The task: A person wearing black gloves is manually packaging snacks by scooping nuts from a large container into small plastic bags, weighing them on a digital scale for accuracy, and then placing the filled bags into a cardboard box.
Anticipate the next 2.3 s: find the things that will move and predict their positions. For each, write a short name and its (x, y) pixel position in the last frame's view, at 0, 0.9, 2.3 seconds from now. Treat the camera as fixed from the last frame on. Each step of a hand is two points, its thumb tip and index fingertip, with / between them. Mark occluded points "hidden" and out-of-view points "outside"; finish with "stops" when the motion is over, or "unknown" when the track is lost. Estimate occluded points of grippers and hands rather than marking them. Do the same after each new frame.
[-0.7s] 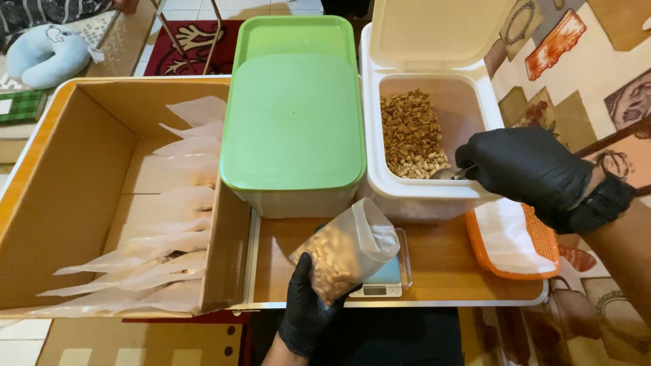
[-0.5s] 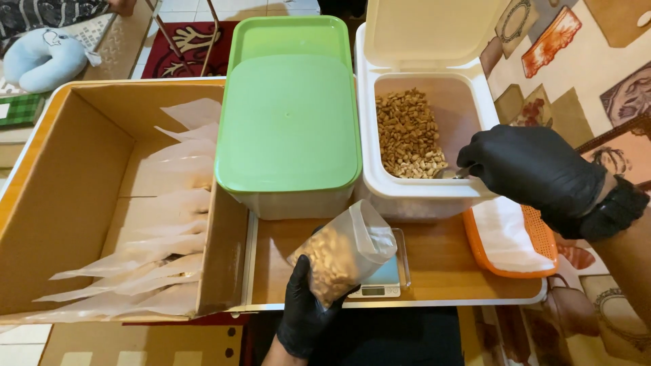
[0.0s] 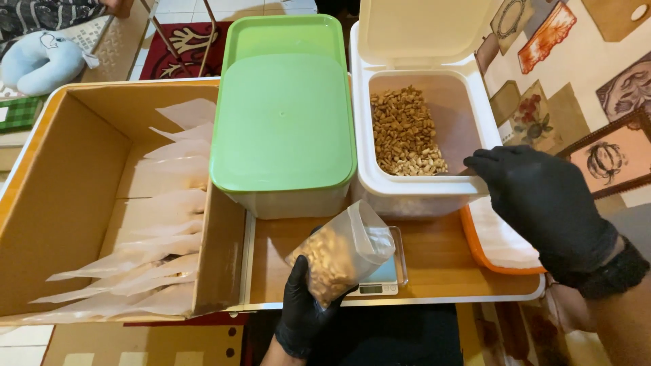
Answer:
small plastic bag of nuts: (342, 254) (365, 263) (398, 255)
metal scoop: (453, 171) (468, 172) (468, 172)
left hand: (302, 257)/(322, 233) (321, 256)/(349, 244) (330, 253)/(324, 239)
right hand: (504, 179)/(467, 166) (425, 279)/(415, 274) (422, 233)/(405, 235)

